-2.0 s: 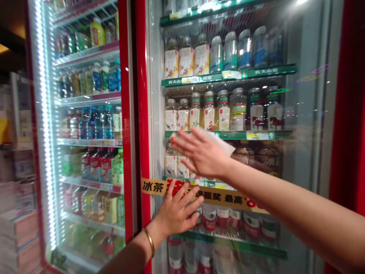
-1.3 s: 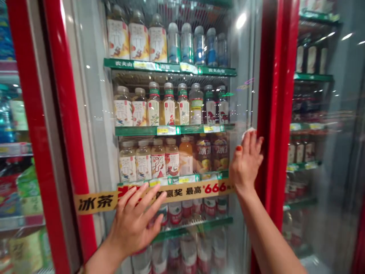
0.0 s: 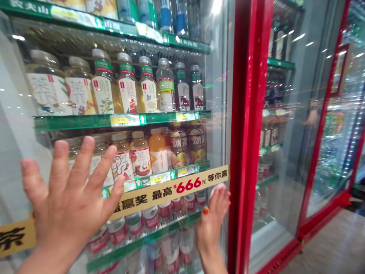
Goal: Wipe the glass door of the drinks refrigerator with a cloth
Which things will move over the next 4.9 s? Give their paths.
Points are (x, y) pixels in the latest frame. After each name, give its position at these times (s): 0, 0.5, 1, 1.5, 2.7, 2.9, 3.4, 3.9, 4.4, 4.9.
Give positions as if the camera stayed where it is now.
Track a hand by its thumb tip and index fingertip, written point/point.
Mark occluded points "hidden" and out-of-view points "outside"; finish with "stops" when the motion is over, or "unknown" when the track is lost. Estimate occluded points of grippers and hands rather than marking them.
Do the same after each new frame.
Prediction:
white wiping cloth: (218, 192) (221, 199) (220, 202) (223, 201) (218, 66) (171, 160) (110, 160) (100, 108) (153, 182) (157, 243)
right hand: (199, 211)/(214, 191) (204, 209)/(221, 191) (205, 210)/(219, 190) (208, 201)/(220, 181) (182, 73)/(197, 49) (141, 196)/(118, 167) (46, 213)/(20, 182) (40, 158)/(0, 130) (124, 230)/(88, 216) (139, 254)/(129, 234)

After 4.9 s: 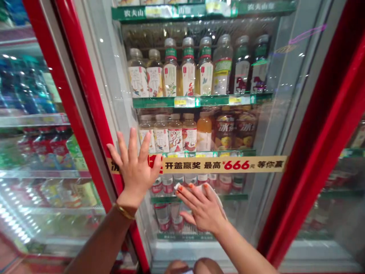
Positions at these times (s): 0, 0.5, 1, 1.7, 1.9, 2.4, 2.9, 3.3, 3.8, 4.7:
white wiping cloth: (206, 195) (205, 207) (206, 205) (265, 172) (212, 191) (216, 183) (241, 178) (210, 186) (186, 177) (189, 206)
left hand: (159, 158)/(150, 137) (175, 191)/(172, 178) (174, 191)/(170, 179) (175, 191)/(171, 179) (175, 190)/(171, 179) (174, 190)/(171, 179) (173, 190)/(170, 179) (174, 190)/(169, 180) (154, 208)/(141, 190) (182, 190)/(168, 173)
right hand: (192, 198)/(189, 182) (194, 209)/(195, 195) (191, 210)/(193, 193) (236, 184)/(255, 171) (195, 193)/(197, 176) (190, 190)/(193, 168) (215, 178)/(224, 160) (186, 192)/(183, 175) (161, 184)/(149, 167) (195, 190)/(199, 168)

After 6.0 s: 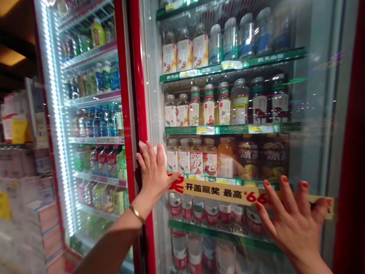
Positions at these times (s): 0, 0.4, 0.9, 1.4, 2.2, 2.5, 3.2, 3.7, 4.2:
white wiping cloth: (155, 155) (155, 152) (160, 134) (188, 120) (200, 189) (150, 174) (187, 237) (183, 230) (199, 238)
left hand: (189, 183)/(168, 152) (184, 175)/(166, 142) (192, 164)/(177, 129) (213, 158)/(206, 121) (213, 236)/(220, 197) (184, 203)/(166, 176) (210, 272)/(208, 234) (207, 260)/(201, 223) (220, 271)/(215, 234)
right hand: (260, 203)/(268, 185) (259, 203)/(267, 186) (254, 201)/(270, 184) (260, 199)/(278, 184) (261, 203)/(288, 186) (263, 207)/(288, 187) (264, 205)/(288, 187) (266, 208)/(287, 189) (267, 227)/(280, 212)

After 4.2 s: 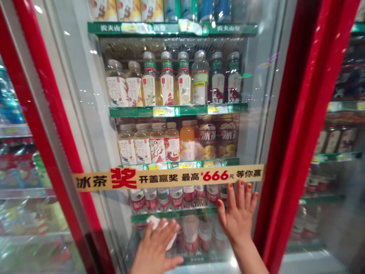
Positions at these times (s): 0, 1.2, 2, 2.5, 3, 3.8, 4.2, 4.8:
white wiping cloth: (160, 228) (137, 175) (172, 216) (158, 238) (144, 230) (139, 177) (121, 139) (158, 126)
left hand: (182, 249)/(175, 220) (172, 189)/(156, 163) (188, 227)/(192, 207) (177, 245)/(174, 220) (166, 236)/(156, 209) (167, 197)/(147, 165) (153, 150)/(121, 118) (197, 148)/(180, 109)

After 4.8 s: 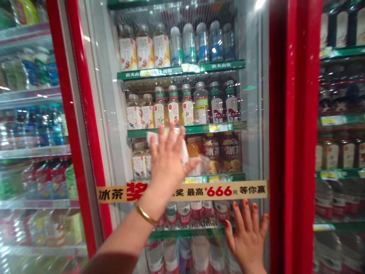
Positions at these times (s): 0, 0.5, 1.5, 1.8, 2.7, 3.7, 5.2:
white wiping cloth: (168, 146) (211, 238) (239, 169) (202, 180) (212, 163) (230, 144) (183, 89)
left hand: (201, 164)/(185, 132) (204, 218)/(209, 193) (168, 188)/(162, 164) (168, 187)/(163, 163) (150, 173)/(146, 152) (145, 169)/(141, 150) (148, 171)/(113, 151)
right hand: (227, 217)/(235, 205) (243, 250)/(250, 219) (217, 178)/(225, 157) (191, 192)/(191, 164) (199, 176)/(196, 149) (209, 162)/(219, 125) (149, 120)/(158, 87)

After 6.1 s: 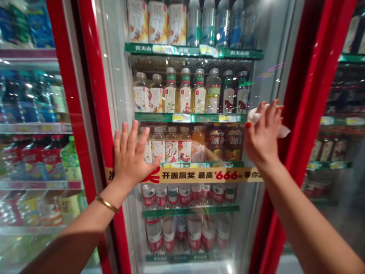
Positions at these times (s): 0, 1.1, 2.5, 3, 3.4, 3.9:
white wiping cloth: (267, 123) (198, 222) (199, 216) (200, 216) (197, 206) (200, 212)
left hand: (160, 154)/(149, 129) (166, 206)/(164, 192) stops
right hand: (235, 131)/(251, 110) (192, 233)/(197, 213) (191, 229)/(204, 211) (192, 221)/(200, 202) (192, 219)/(198, 198) (193, 215)/(199, 196)

